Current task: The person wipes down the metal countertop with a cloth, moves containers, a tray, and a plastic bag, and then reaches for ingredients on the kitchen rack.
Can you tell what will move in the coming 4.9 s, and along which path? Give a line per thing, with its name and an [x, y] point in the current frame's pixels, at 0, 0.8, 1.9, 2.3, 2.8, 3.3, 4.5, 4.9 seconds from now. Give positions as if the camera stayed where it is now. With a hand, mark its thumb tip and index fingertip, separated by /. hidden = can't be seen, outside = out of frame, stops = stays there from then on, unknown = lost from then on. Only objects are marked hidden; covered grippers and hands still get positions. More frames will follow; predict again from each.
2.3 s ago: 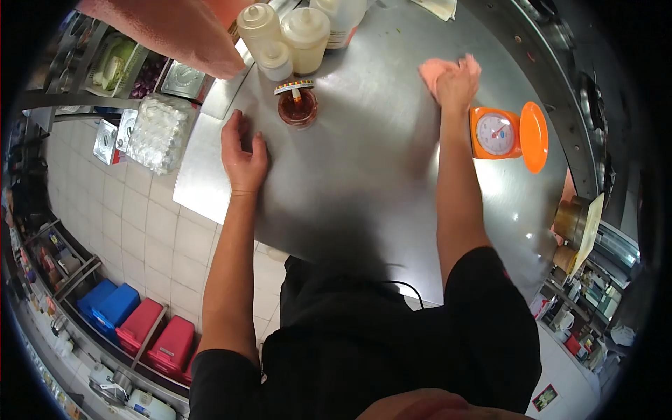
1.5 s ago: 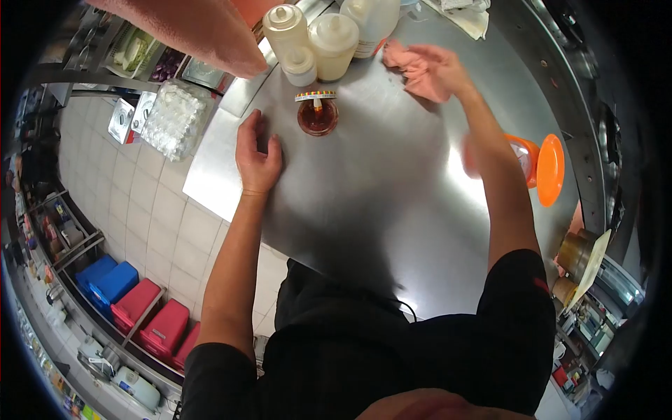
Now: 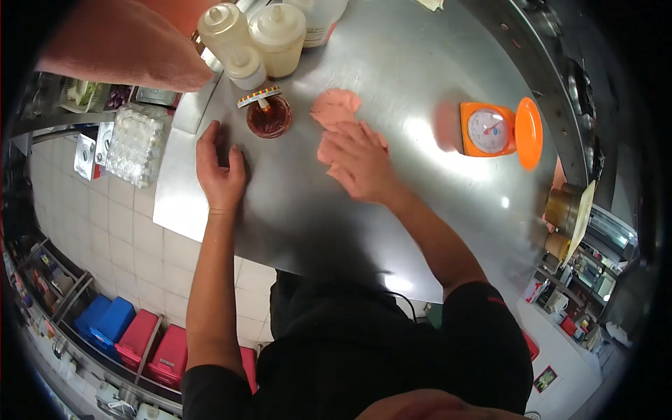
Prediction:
pink wiping cloth: [338, 118] [478, 13] [436, 125] [456, 228] [405, 98] [390, 48] [194, 32] [219, 166]
jar of red chili sauce: [269, 115] [269, 115] [269, 115] [269, 115] [293, 92] [326, 82] [340, 89] [340, 89]
small white-capped bottle: [246, 68] [246, 68] [246, 68] [246, 68] [251, 69] [282, 70] [282, 78] [282, 78]
wide translucent squeeze bottle: [278, 38] [278, 38] [278, 38] [278, 38] [290, 35] [304, 29] [221, 52] [221, 52]
slim translucent squeeze bottle: [224, 28] [224, 28] [224, 28] [224, 28] [238, 16] outside hidden hidden
left hand: [234, 146]/[216, 123] [220, 147]/[207, 133] [243, 148]/[222, 117] [251, 139]/[208, 93] [276, 116]/[231, 51] [304, 102]/[262, 36] [125, 221]/[123, 208] [92, 202]/[94, 194]
right hand: [339, 158]/[338, 144] [469, 9]/[473, 11] [413, 143]/[424, 119] [439, 237]/[454, 231] [381, 121]/[406, 92] [370, 73]/[379, 45] [145, 71]/[146, 46] [176, 210]/[168, 185]

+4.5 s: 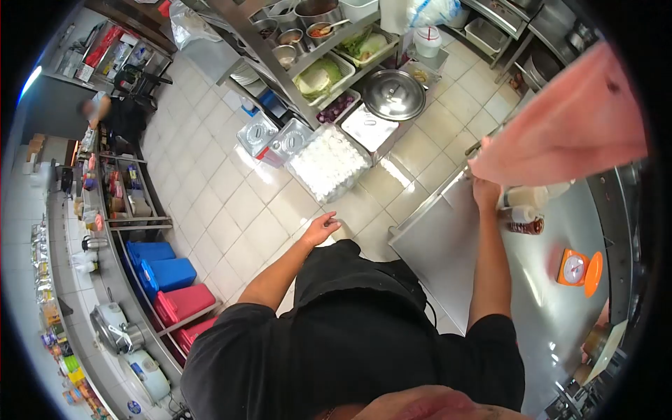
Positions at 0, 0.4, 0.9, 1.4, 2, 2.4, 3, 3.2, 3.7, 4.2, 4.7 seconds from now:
pink wiping cloth: [483, 150] [443, 233] [465, 264] stops
thin white plastic bag: hidden hidden hidden hidden outside outside outside outside [362, 68] [340, 187] [422, 284]
left hand: [339, 224]/[335, 212] [295, 184]/[292, 178] [264, 211]/[264, 212] [274, 183]/[274, 185] [291, 141]/[290, 144] [339, 78]/[338, 81] [357, 61]/[356, 64] [370, 36]/[369, 36] [346, 74]/[349, 69] [333, 166]/[345, 141] [413, 252]/[432, 232]
right hand: [477, 166]/[483, 151] [434, 249]/[441, 233] [385, 178]/[392, 163] [428, 15]/[440, 13] outside outside outside [427, 3]/[432, 2] [383, 87]/[384, 86] [349, 183]/[362, 170] [433, 278]/[433, 254]

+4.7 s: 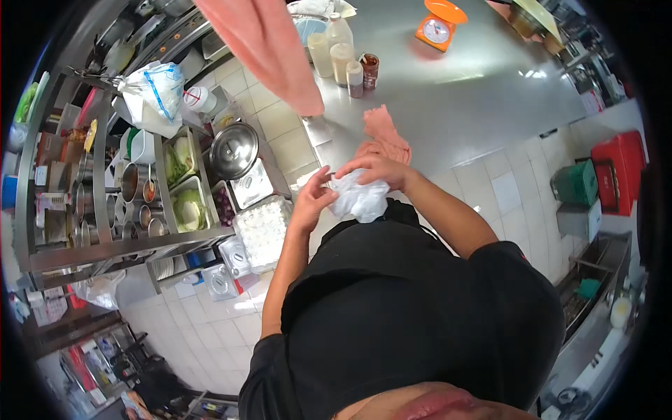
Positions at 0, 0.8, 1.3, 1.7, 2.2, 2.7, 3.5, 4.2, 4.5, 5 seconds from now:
thin white plastic bag: [358, 196] [395, 101] [398, 91] [369, 84] [345, 80] [345, 88] [354, 84] [358, 52] [339, 40] [335, 45]
large white plastic jug: [339, 34] [339, 34] [339, 34] [339, 34] [351, 35] [361, 31] [365, 15] [365, 15] hidden hidden
left hand: [336, 194]/[328, 170] [347, 93]/[351, 91] [357, 96]/[354, 95] [318, 73]/[318, 73] [294, 47]/[299, 43] [302, 53]/[311, 51] [308, 57]/[315, 55] [306, 48]/[306, 47] [302, 46]/[301, 45] [301, 60]/[303, 60]
right hand: [360, 183]/[339, 177] [419, 109]/[412, 108] [416, 75]/[415, 76] [378, 40]/[370, 32] [343, 29]/[337, 22] [348, 33]/[353, 30] [374, 59]/[382, 52] [376, 22]/[374, 24] [353, 18]/[347, 22] [356, 37]/[351, 43]

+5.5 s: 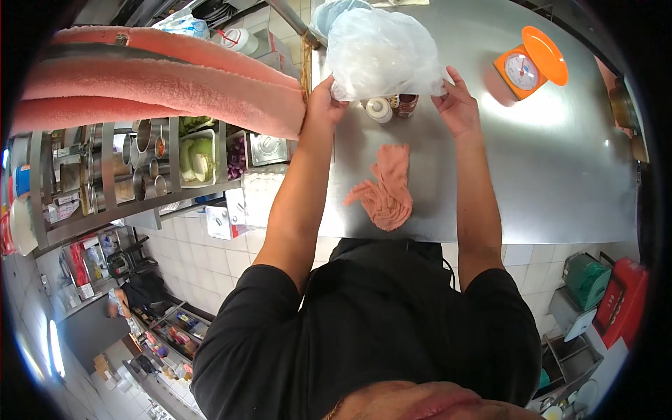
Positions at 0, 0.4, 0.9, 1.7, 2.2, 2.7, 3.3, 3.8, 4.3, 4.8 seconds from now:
thin white plastic bag: [382, 56] [380, 53] [378, 59] [375, 58] [375, 56] [372, 65] [380, 77] [383, 78] stops
orange kitchen scale: [527, 67] [527, 67] [527, 67] [527, 67] [527, 67] [527, 67] [527, 67] [527, 67] [526, 67] [459, 66]
left hand: [330, 74]/[339, 72] [323, 75]/[331, 71] [339, 82]/[338, 74] [332, 80]/[338, 74] [329, 76]/[335, 71] [328, 82]/[333, 77] [349, 93]/[351, 90] [348, 95]/[346, 92] [349, 102]/[337, 85] [373, 99]/[364, 83]
right hand: [447, 83]/[443, 69] [441, 94]/[438, 77] [427, 109]/[430, 92] [370, 124]/[386, 115] [403, 100]/[411, 91] [410, 114]/[409, 110] [428, 104]/[429, 98] [428, 87]/[429, 87] [546, 69]/[545, 66] [486, 55]/[480, 49]

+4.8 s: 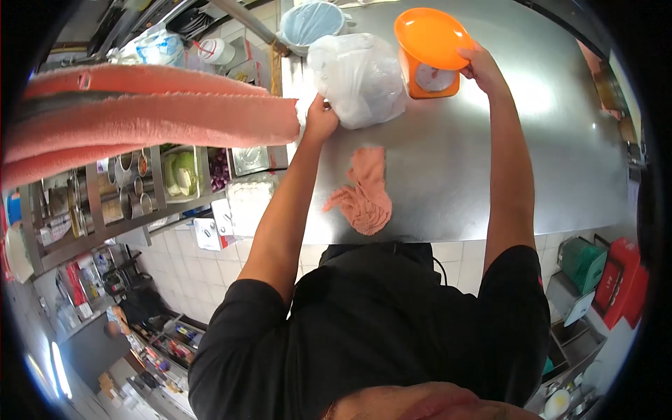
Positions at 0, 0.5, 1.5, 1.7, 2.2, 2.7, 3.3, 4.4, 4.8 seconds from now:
pink wiping cloth: [363, 194] [363, 194] [307, 128] [315, 189] [446, 169] [383, 210] [525, 252] [400, 210] [548, 195]
left hand: [344, 104]/[334, 87] [341, 106]/[330, 82] [283, 189]/[276, 169] [272, 191]/[266, 173] [263, 208]/[258, 194] [273, 230]/[267, 216] [288, 266]/[285, 256] [303, 246]/[302, 238] [318, 249]/[315, 240]
right hand: [459, 47]/[453, 42] [372, 188]/[374, 164] [292, 151]/[278, 130] [322, 212]/[306, 197] [421, 180]/[427, 172] [385, 241]/[379, 232] [538, 259]/[535, 253] [408, 238]/[408, 223] [536, 193]/[550, 185]

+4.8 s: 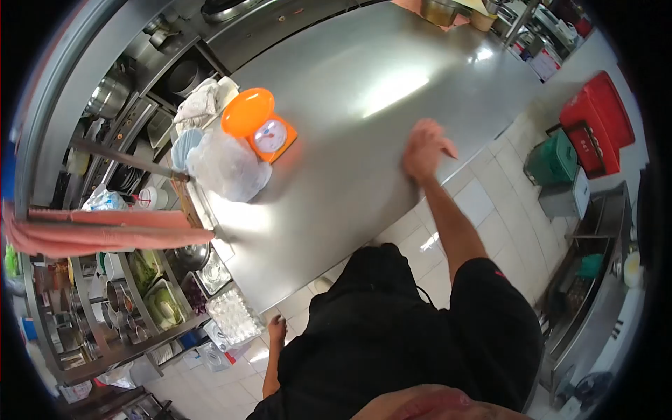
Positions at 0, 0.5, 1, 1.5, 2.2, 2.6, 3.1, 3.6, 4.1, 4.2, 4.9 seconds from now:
pink wiping cloth: [433, 138] [385, 110] [485, 110] [484, 102] [462, 119] [466, 61] [326, 93] [330, 66] [378, 22] [390, 13] [516, 76]
left hand: [285, 317]/[282, 313] [330, 292]/[322, 287] [381, 323]/[375, 319] [414, 276]/[403, 275] [403, 192]/[390, 186] [377, 180]/[361, 178] [371, 175]/[355, 176] [371, 172]/[353, 174] unknown
right hand: [409, 145]/[415, 129] [384, 124]/[379, 113] [474, 119]/[477, 105] [486, 113]/[484, 107] [476, 135]/[467, 125] [449, 62]/[449, 57] [331, 89]/[324, 88] [322, 58]/[318, 56] unknown

